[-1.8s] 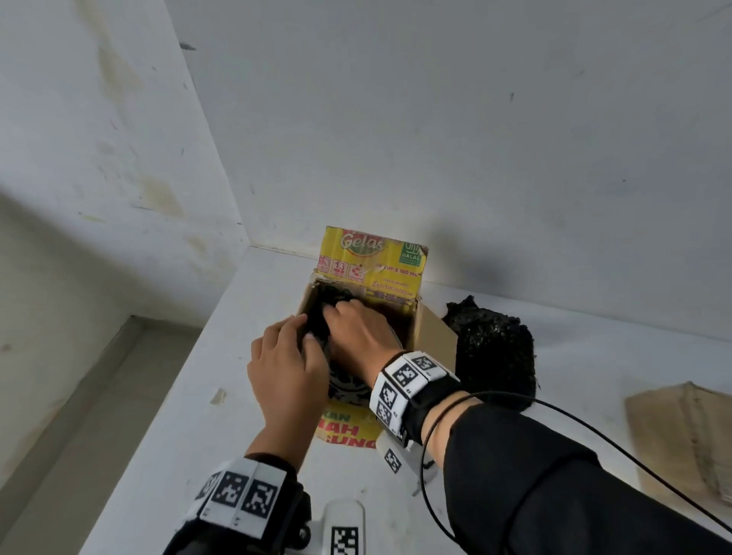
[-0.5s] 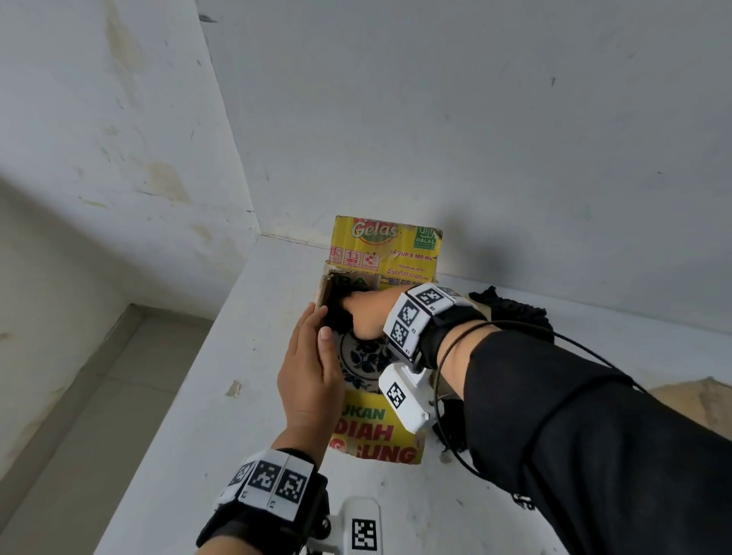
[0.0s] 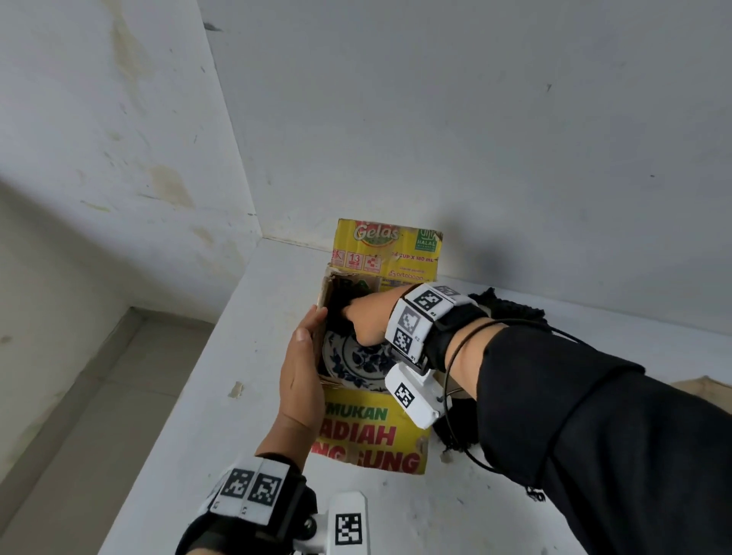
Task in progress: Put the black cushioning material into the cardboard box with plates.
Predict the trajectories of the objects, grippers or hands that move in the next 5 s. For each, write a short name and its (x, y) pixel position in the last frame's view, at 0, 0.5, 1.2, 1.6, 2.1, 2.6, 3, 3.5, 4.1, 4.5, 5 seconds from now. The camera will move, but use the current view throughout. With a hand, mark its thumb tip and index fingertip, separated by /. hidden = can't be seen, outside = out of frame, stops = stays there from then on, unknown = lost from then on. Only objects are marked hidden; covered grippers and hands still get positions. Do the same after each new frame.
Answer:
black cushioning piece: (509, 309) (509, 309) (509, 309) (509, 309) (521, 345) (556, 329) (537, 285) (359, 322) (336, 364) (340, 369) (333, 372)
right hand: (354, 338)/(351, 329) (359, 309)/(359, 312) (410, 352)/(379, 351) (536, 342)/(504, 323) (512, 333)/(529, 299) (580, 317)/(577, 304) (559, 252)/(588, 236) (375, 297)/(377, 292) (327, 359)/(343, 347) (336, 350)/(335, 352) (320, 328)/(321, 321)

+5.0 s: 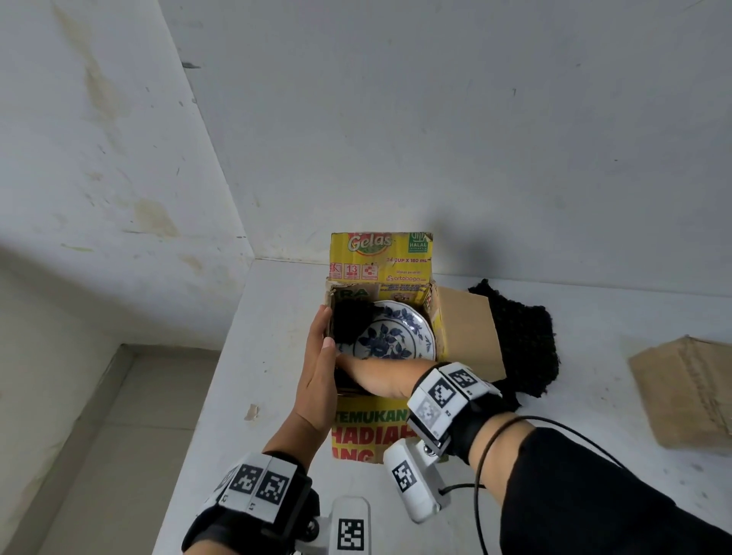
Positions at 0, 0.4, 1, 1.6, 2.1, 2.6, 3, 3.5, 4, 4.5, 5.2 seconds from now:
black cushioning piece: (347, 381) (362, 384) (366, 377) stops
black cushioning piece: (524, 340) (524, 340) (524, 340) (524, 340) (524, 340) (519, 334) (590, 336) (493, 274) (399, 308) (405, 309) (413, 312)
left hand: (330, 337)/(329, 307) (332, 337)/(328, 306) (334, 337)/(328, 309) (336, 326)/(333, 299) (543, 322)/(540, 282) (511, 402)/(511, 345) (599, 347)/(584, 315) (490, 261)/(499, 242) (343, 337)/(338, 296) (330, 355)/(334, 307) (331, 362)/(335, 305)
right hand: (328, 340)/(326, 333) (336, 341)/(331, 338) (360, 387)/(341, 328) (376, 354)/(358, 328) (544, 314)/(532, 312) (534, 382)/(527, 372) (607, 318)/(623, 315) (515, 313)/(516, 258) (424, 295)/(403, 291) (396, 349)/(400, 315) (384, 358)/(390, 300)

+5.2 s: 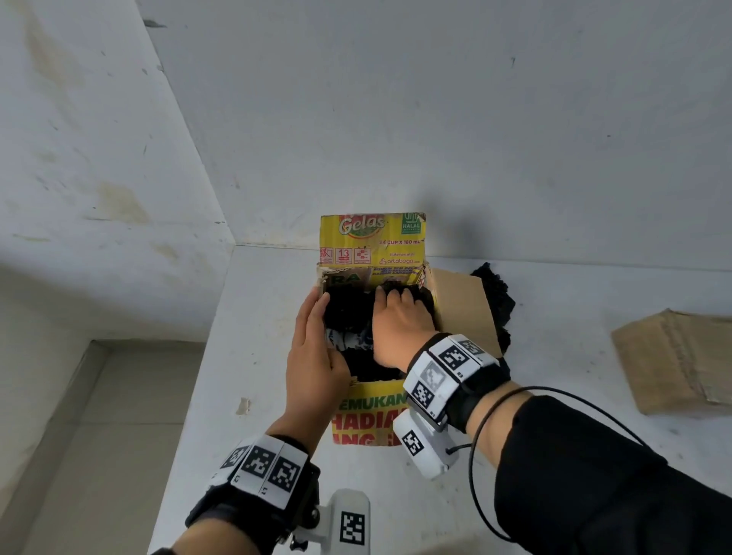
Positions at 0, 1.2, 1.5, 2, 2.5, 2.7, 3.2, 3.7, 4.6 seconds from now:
black cushioning piece: (405, 296) (400, 294) (391, 303) (408, 298) stops
black cushioning piece: (494, 302) (494, 302) (494, 302) (494, 302) (498, 311) (511, 329) (563, 343) (552, 279) (413, 363)
left hand: (325, 351)/(327, 293) (323, 352)/(326, 295) (328, 342)/(326, 290) (523, 316)/(524, 264) (508, 367)/(503, 316) (511, 362)/(505, 330) (553, 355)/(555, 333) (508, 281)/(538, 283) (336, 338)/(335, 287)
right hand: (379, 344)/(382, 284) (378, 333)/(390, 296) (407, 314)/(379, 292) (538, 298)/(514, 290) (509, 361)/(497, 318) (527, 367)/(513, 341) (571, 329)/(573, 320) (591, 277)/(570, 272) (402, 350)/(407, 349)

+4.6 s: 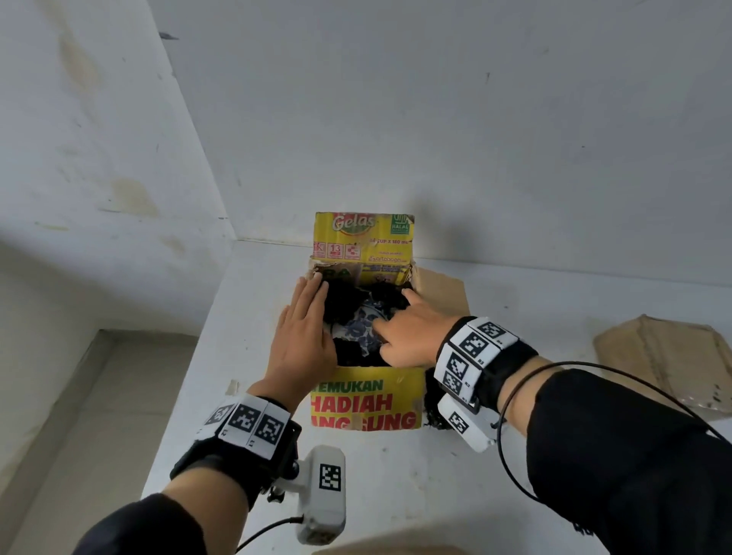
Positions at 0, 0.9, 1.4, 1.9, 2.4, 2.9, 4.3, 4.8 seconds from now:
left hand: (322, 326)/(323, 279) (321, 325)/(325, 281) (325, 311)/(321, 278) (303, 298)/(321, 274) (306, 300)/(321, 276) (311, 301)/(325, 277) (313, 301)/(326, 278) (390, 304)/(391, 283)
right hand: (384, 340)/(390, 341) (377, 350)/(389, 362) (385, 346)/(398, 352) (363, 351)/(381, 364) (330, 354)/(327, 305) (327, 357)/(329, 303) (328, 340)/(330, 299) (436, 293)/(420, 288)

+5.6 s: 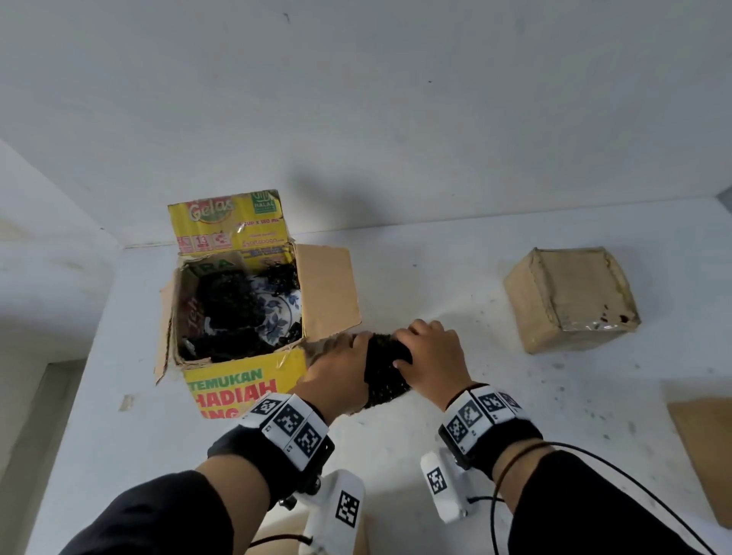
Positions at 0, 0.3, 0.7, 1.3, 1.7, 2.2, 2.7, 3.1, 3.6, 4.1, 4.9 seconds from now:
black cushioning piece: (384, 368) (410, 352) (369, 271) (198, 301) (201, 298) (224, 298) (224, 304) (241, 310) (237, 311) (248, 309) (245, 309)
left hand: (363, 378)/(367, 333) (403, 352)/(390, 323) (357, 275)/(333, 264) (183, 273)/(178, 265) (202, 291)/(196, 251) (224, 279)/(219, 259) (193, 282)/(197, 249) (193, 310)/(178, 266) (192, 311)/(176, 268) (192, 311)/(177, 271) (183, 313)/(180, 274)
right hand: (395, 355)/(392, 334) (427, 327)/(428, 323) (389, 258)/(396, 220) (220, 250)/(268, 289) (217, 274)/(235, 252) (235, 277)/(250, 267) (266, 278)/(244, 243) (254, 335)/(225, 313) (241, 316)/(232, 302) (249, 342)/(239, 316) (216, 337)/(214, 297)

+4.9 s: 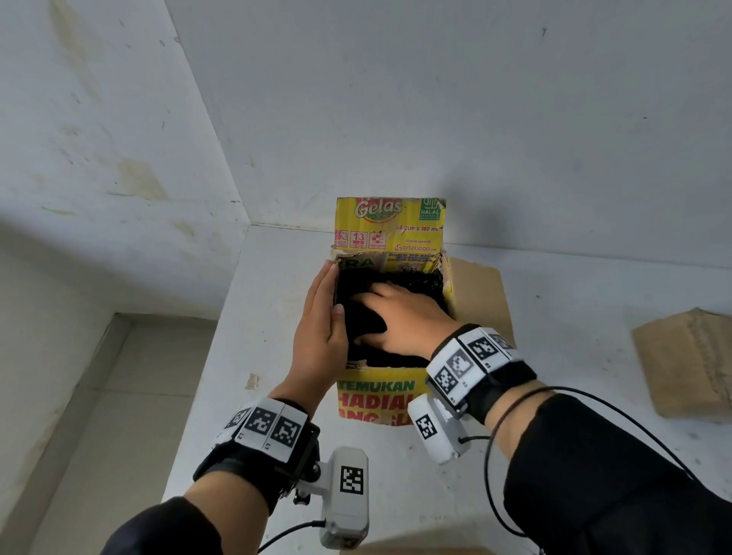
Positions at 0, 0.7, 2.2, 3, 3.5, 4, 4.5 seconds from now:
left hand: (336, 307)/(334, 266) (335, 306)/(334, 269) (303, 297)/(293, 291) (351, 380)/(367, 348) (357, 340)/(353, 324) (358, 337)/(318, 274) (359, 338)/(360, 301)
right hand: (355, 336)/(350, 293) (370, 349)/(362, 299) (483, 298)/(491, 266) (455, 375)/(428, 358) (449, 270)/(456, 252) (442, 248)/(417, 252) (390, 385)/(376, 322)

